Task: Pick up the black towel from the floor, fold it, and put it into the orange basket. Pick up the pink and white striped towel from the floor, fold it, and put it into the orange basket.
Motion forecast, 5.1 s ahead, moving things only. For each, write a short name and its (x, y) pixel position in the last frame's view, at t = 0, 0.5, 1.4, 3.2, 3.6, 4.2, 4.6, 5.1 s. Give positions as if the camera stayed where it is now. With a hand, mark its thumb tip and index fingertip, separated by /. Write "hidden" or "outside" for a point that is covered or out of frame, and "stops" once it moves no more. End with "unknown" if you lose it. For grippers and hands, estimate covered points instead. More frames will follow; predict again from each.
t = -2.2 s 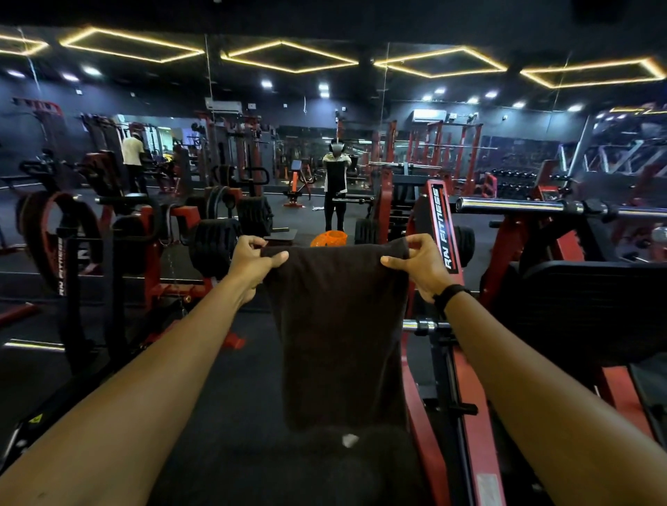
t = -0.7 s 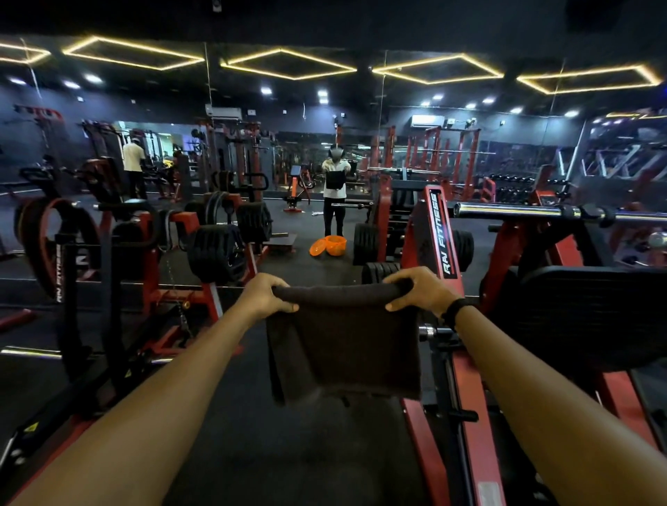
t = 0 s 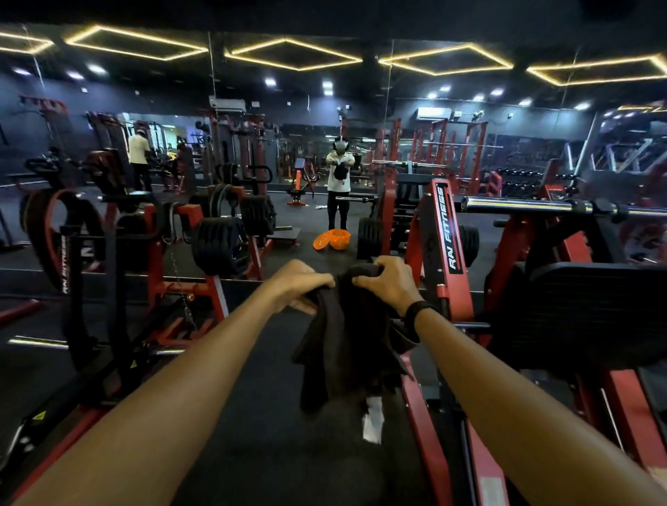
black towel: (349, 336) (346, 320) (335, 291) (332, 454) outside outside hidden hidden
left hand: (335, 282)/(330, 290) (340, 280)/(326, 259) (323, 226)/(299, 231) (294, 457)/(293, 465) outside (311, 486)/(311, 493) (317, 332)/(315, 343) (319, 216)/(313, 231)
right hand: (352, 278)/(368, 280) (353, 290)/(357, 270) (347, 337)/(342, 296) (361, 449)/(372, 446) outside (374, 498)/outside (390, 332)/(395, 336) (413, 227)/(420, 237)

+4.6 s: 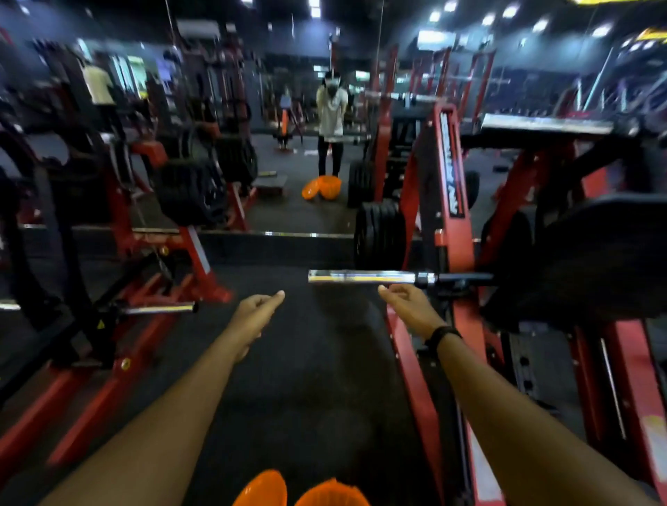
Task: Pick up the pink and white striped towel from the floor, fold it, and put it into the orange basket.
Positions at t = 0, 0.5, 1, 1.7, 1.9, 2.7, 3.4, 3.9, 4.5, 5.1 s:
left hand: (283, 285)/(281, 298) (257, 90)/(254, 123) outside unknown
right hand: (380, 282)/(386, 287) (421, 120)/(430, 140) (169, 109)/(211, 139) unknown

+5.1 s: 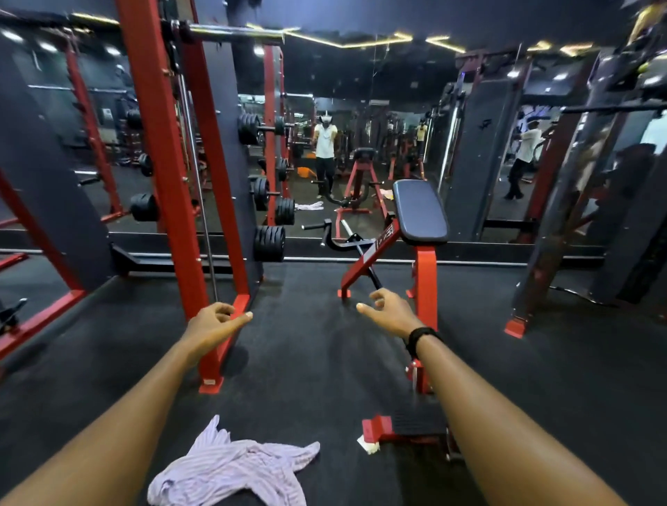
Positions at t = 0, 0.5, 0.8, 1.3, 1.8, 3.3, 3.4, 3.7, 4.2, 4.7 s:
pink and white striped towel: (240, 467) (240, 467) (240, 467) (240, 467) (244, 448) (373, 453) hidden hidden hidden hidden
left hand: (254, 315)/(239, 314) (270, 326)/(261, 328) (269, 383)/(263, 387) (263, 468)/(258, 473) (263, 409)/(259, 411) outside outside unknown
right hand: (356, 308)/(368, 303) (307, 331)/(316, 330) (299, 387)/(306, 389) outside (299, 414)/(299, 415) unknown

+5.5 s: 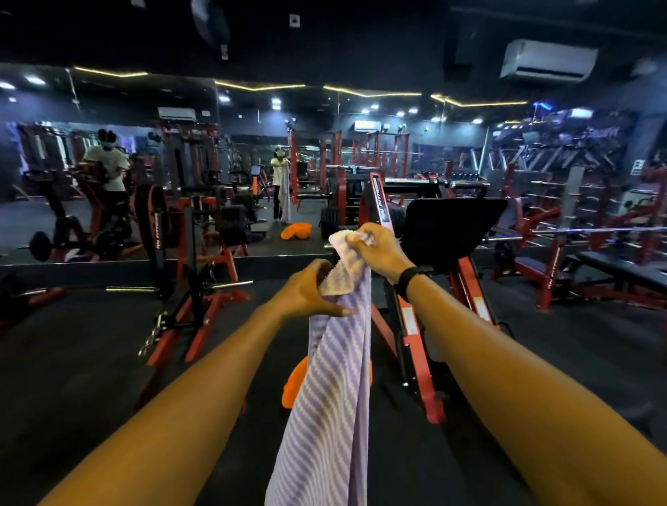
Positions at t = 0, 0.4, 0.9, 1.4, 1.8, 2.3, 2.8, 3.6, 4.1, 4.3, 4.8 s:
pink and white striped towel: (328, 396) (351, 312) (367, 260) (368, 250) (361, 243) (350, 237) (352, 244) (351, 243) (349, 241) (346, 241) (354, 243)
left hand: (342, 304)/(334, 275) (344, 223)/(345, 236) (350, 250)/(341, 244) (349, 205)/(352, 204) (349, 189)/(344, 189) (335, 178)/(333, 178) (318, 191)/(317, 192) (316, 187)/(318, 187) (315, 184)/(317, 184) (310, 187)/(310, 186) (321, 205)/(318, 205)
right hand: (347, 236)/(360, 246) (369, 209)/(379, 216) (392, 185)/(401, 193) (371, 192)/(381, 192) (361, 212)/(366, 201) (364, 214)/(365, 211) (376, 213)/(375, 213) (371, 215)/(370, 215) (376, 212)/(382, 208) (375, 213)/(380, 208) (378, 200)/(373, 204)

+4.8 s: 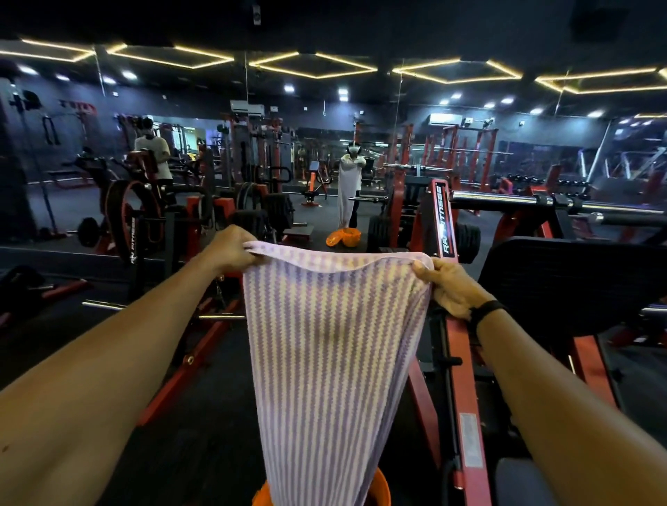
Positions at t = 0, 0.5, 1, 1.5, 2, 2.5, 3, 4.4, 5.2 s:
pink and white striped towel: (328, 381) (327, 385) (328, 377) (355, 363) (351, 388) (359, 382) (347, 377) (348, 379) (347, 366)
left hand: (266, 265)/(259, 264) (317, 257)/(319, 263) (352, 252)/(336, 233) (355, 261)/(354, 254) (337, 306)/(330, 305) (342, 296)/(347, 293) (342, 291)/(342, 288) (327, 268)/(323, 262) (321, 255)/(308, 231)
right hand: (411, 272)/(400, 271) (352, 261)/(359, 263) (349, 263)/(347, 251) (408, 211)/(402, 210) (395, 298)/(399, 305) (381, 261)/(375, 267) (368, 284)/(361, 280) (369, 271)/(364, 258) (373, 274)/(367, 257)

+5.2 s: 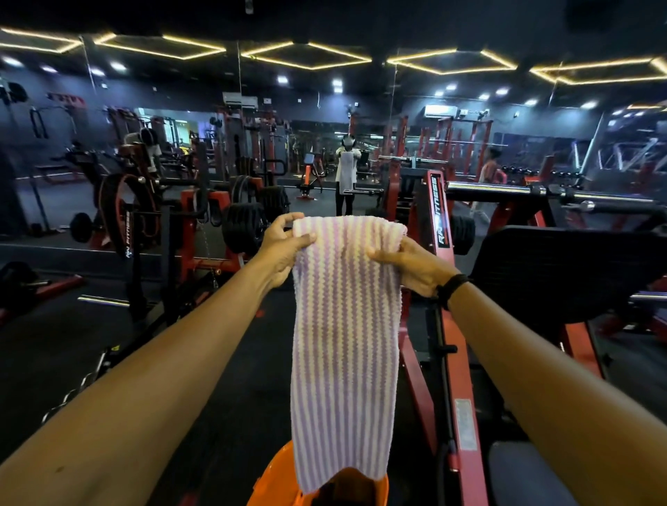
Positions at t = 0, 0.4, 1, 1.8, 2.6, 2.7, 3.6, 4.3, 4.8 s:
pink and white striped towel: (346, 349) (348, 355) (349, 364) (344, 344) (328, 339) (325, 350) (323, 330) (348, 290) hidden
left hand: (319, 243)/(305, 220) (324, 248)/(313, 236) (324, 259)/(317, 245) (319, 279)/(307, 276) (317, 293)/(307, 260) (312, 310)/(307, 288) (301, 297)/(302, 293) (312, 295)/(310, 270) unknown
right hand: (370, 260)/(364, 245) (367, 261)/(394, 234) (377, 258)/(383, 255) (356, 296)/(356, 277) (357, 308)/(370, 261) (358, 318)/(361, 297) (348, 295)/(347, 281) (384, 280)/(379, 263) unknown

